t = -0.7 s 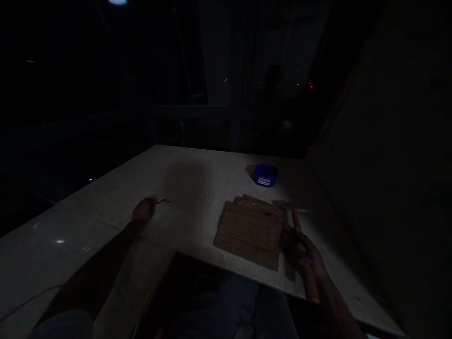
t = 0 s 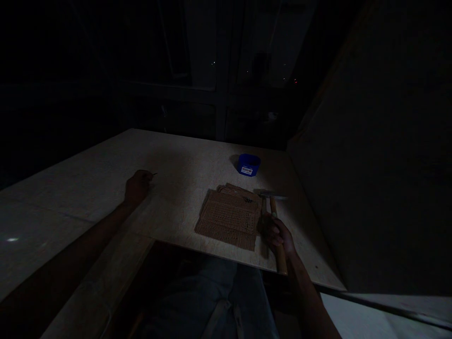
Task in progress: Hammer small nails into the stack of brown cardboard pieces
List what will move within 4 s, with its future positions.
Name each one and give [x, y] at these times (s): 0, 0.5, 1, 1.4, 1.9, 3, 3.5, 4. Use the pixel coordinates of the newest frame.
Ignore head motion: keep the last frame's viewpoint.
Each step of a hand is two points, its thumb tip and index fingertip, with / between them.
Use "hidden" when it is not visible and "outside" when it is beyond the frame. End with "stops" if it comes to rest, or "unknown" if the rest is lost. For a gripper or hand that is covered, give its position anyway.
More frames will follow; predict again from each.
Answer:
hammer with wooden handle: [276, 229] [276, 227] [275, 227] [275, 226] [274, 227] [274, 226] [257, 221] [261, 223]
small dark nail: [153, 174] [236, 190] [246, 198] [248, 200] [246, 200] [246, 200] hidden hidden
left hand: [148, 177]/[151, 177] [239, 190]/[237, 189] [242, 197]/[246, 194] [243, 200]/[248, 200] [243, 201]/[247, 198] [243, 202]/[248, 198] [241, 203]/[245, 196] [241, 203]/[245, 195]
right hand: [272, 218]/[268, 216] [272, 218]/[269, 215] [272, 218]/[268, 215] [271, 217]/[267, 214] [270, 216]/[267, 213] [267, 216]/[263, 217] [253, 222]/[249, 219] [255, 220]/[252, 216]

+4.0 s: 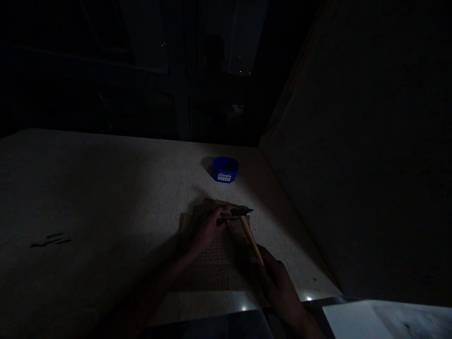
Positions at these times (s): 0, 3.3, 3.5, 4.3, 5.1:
hammer with wooden handle: [257, 254] [275, 259] [274, 257] [275, 256] [261, 256]
small dark nail: [38, 246] [202, 213] [228, 218] [226, 217] hidden
left hand: [224, 222]/[227, 211] [200, 213]/[202, 211] [223, 219]/[228, 219] [225, 220]/[229, 210] [223, 222]/[226, 212]
right hand: [252, 256]/[243, 243] [269, 244]/[259, 238] [268, 243]/[260, 237] [268, 243]/[260, 237] [254, 256]/[244, 248]

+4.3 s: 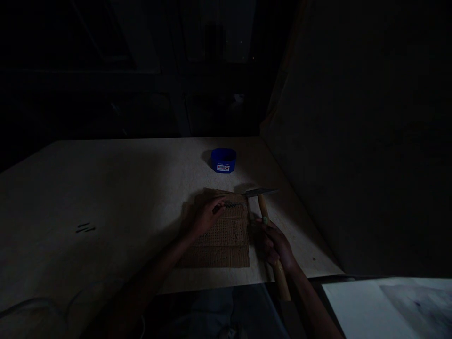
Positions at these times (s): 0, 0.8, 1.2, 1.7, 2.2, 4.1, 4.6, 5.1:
hammer with wooden handle: [270, 237] [252, 235] [249, 236] [250, 234] [270, 235] stops
small dark nail: [90, 229] [90, 229] [90, 229] [90, 229] [90, 229] hidden [209, 203] [225, 203]
left hand: [223, 207]/[227, 198] [223, 210]/[225, 200] [223, 210]/[225, 199] [222, 210]/[225, 199] [223, 209]/[226, 200] [97, 223]/[101, 219] [205, 204]/[208, 202] [220, 207]/[226, 202]
right hand: [263, 225]/[257, 221] [245, 235]/[239, 229] [241, 235]/[237, 229] [242, 234]/[237, 229] [265, 222]/[258, 220] stops

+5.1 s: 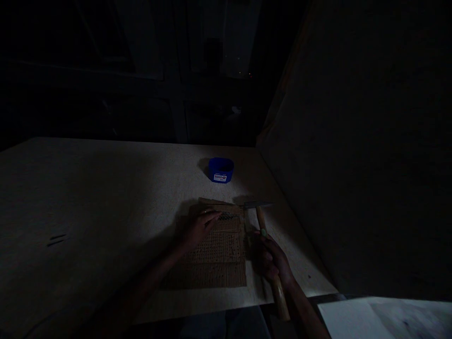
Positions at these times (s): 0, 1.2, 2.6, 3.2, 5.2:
hammer with wooden handle: [268, 252] [263, 254] [249, 254] [264, 243] [267, 251]
left hand: [216, 219]/[223, 214] [219, 221]/[224, 213] [218, 221]/[222, 209] [222, 222]/[226, 214] [67, 238]/[69, 235]
right hand: [262, 238]/[255, 234] [253, 242]/[250, 239] [240, 252]/[234, 246] [259, 232]/[253, 228] [258, 240]/[259, 239]

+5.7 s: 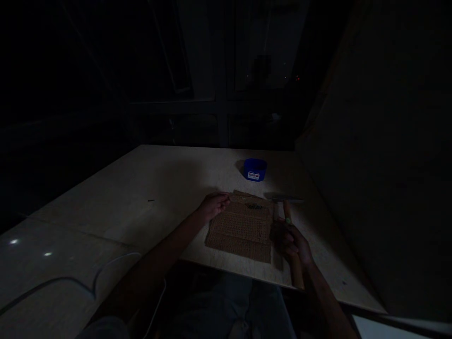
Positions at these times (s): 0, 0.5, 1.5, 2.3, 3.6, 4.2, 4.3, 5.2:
hammer with wooden handle: [291, 237] [290, 236] [289, 234] [288, 235] [262, 233] [290, 241] stops
small dark nail: [230, 198] [248, 202] [247, 202] [247, 204] hidden hidden hidden hidden
left hand: [228, 196]/[227, 196] [245, 205]/[248, 204] [247, 207]/[248, 206] [247, 209]/[249, 207] [246, 211]/[249, 205] [249, 211]/[251, 200] [249, 210]/[251, 200] [164, 197]/[165, 189]
right hand: [284, 225]/[282, 222] [284, 223]/[279, 220] [283, 222]/[278, 219] [282, 221]/[278, 218] [254, 231]/[253, 230] [285, 229]/[279, 226] [287, 229]/[281, 226] [284, 230]/[287, 240]

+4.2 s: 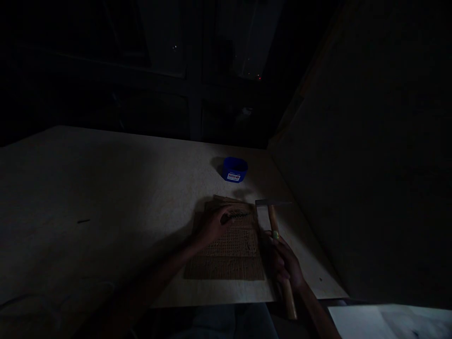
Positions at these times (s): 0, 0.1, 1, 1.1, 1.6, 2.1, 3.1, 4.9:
small dark nail: [83, 221] [83, 221] hidden hidden hidden hidden [228, 209] [230, 213]
left hand: [232, 220]/[234, 207] [232, 219]/[234, 207] [108, 216]/[109, 201] [79, 224]/[76, 218] unknown
right hand: [274, 240]/[266, 234] [275, 239]/[267, 233] [274, 242]/[276, 250] [274, 242]/[275, 247] [274, 241]/[276, 246] [274, 239]/[276, 243] [274, 237]/[269, 235] unknown

